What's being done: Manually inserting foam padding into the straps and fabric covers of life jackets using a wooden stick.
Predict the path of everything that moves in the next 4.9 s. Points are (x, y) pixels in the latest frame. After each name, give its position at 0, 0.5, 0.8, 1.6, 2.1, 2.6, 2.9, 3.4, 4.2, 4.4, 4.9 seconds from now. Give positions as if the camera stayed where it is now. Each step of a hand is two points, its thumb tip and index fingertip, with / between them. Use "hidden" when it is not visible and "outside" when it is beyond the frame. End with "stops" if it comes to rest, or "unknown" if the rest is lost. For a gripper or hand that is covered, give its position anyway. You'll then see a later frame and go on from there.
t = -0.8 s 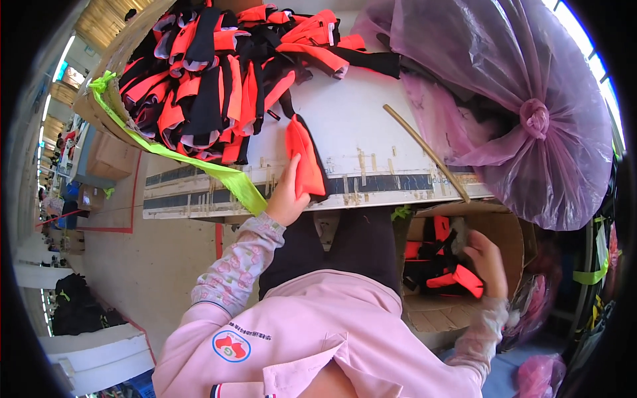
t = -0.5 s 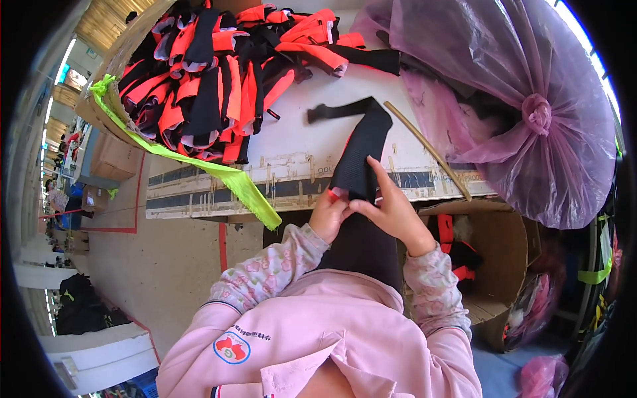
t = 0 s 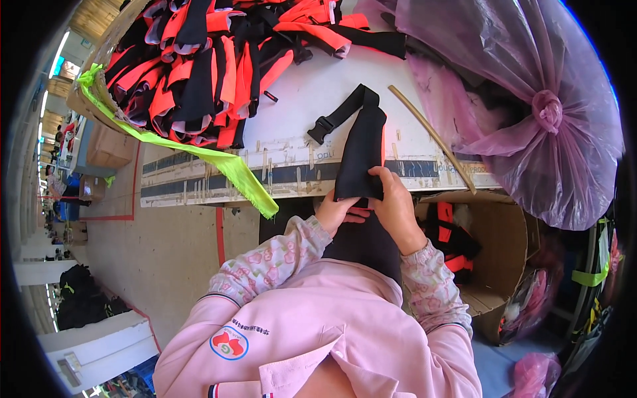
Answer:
black and orange fabric cover with buckle strap: (363, 151) (363, 158) (362, 160) (360, 161) (364, 161) (370, 160) (374, 159) (377, 161) (368, 158) (367, 158) (373, 159)
wooden stick: (434, 135) (434, 135) (434, 135) (434, 135) (434, 135) (425, 123) (439, 135) (403, 245) (379, 214) (386, 219) (377, 212)
left hand: (359, 193)/(362, 191) (351, 200)/(361, 205) (354, 203)/(364, 201) (360, 197)/(371, 196) (365, 195)/(375, 196) (369, 196)/(381, 195) (374, 198)/(385, 197) (375, 199)/(385, 203) (374, 199)/(386, 201) (374, 197)/(385, 203) (374, 204)/(381, 201)
right hand: (379, 199)/(378, 173) (378, 207)/(377, 182) (375, 212)/(376, 184) (348, 165)/(369, 128) (348, 167)/(364, 135) (464, 172)/(464, 164) (459, 190)/(457, 191) (420, 293)/(417, 302) (389, 246)/(382, 257) (395, 268)/(386, 279) (376, 220)/(368, 228)

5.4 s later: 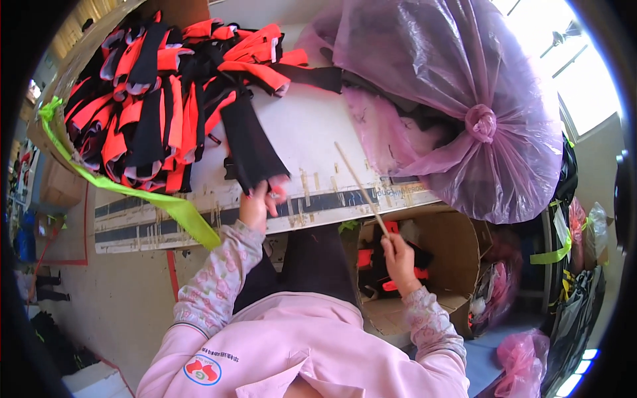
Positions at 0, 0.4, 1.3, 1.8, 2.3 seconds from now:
black and orange fabric cover with buckle strap: (251, 141) (308, 179) (304, 180) (305, 178) (302, 168)
wooden stick: (362, 190) (366, 145) stops
gray foam pad: hidden hidden (377, 97) (348, 153) (362, 141)
left hand: (269, 184)/(281, 185) (306, 216)/(318, 227) (306, 219)/(318, 226) (306, 216)/(316, 224) (306, 205)/(321, 210)
right hand: (384, 242)/(386, 239) (405, 123)/(406, 117) (398, 121)/(393, 115) (360, 140)/(364, 116) (391, 143)/(394, 126)

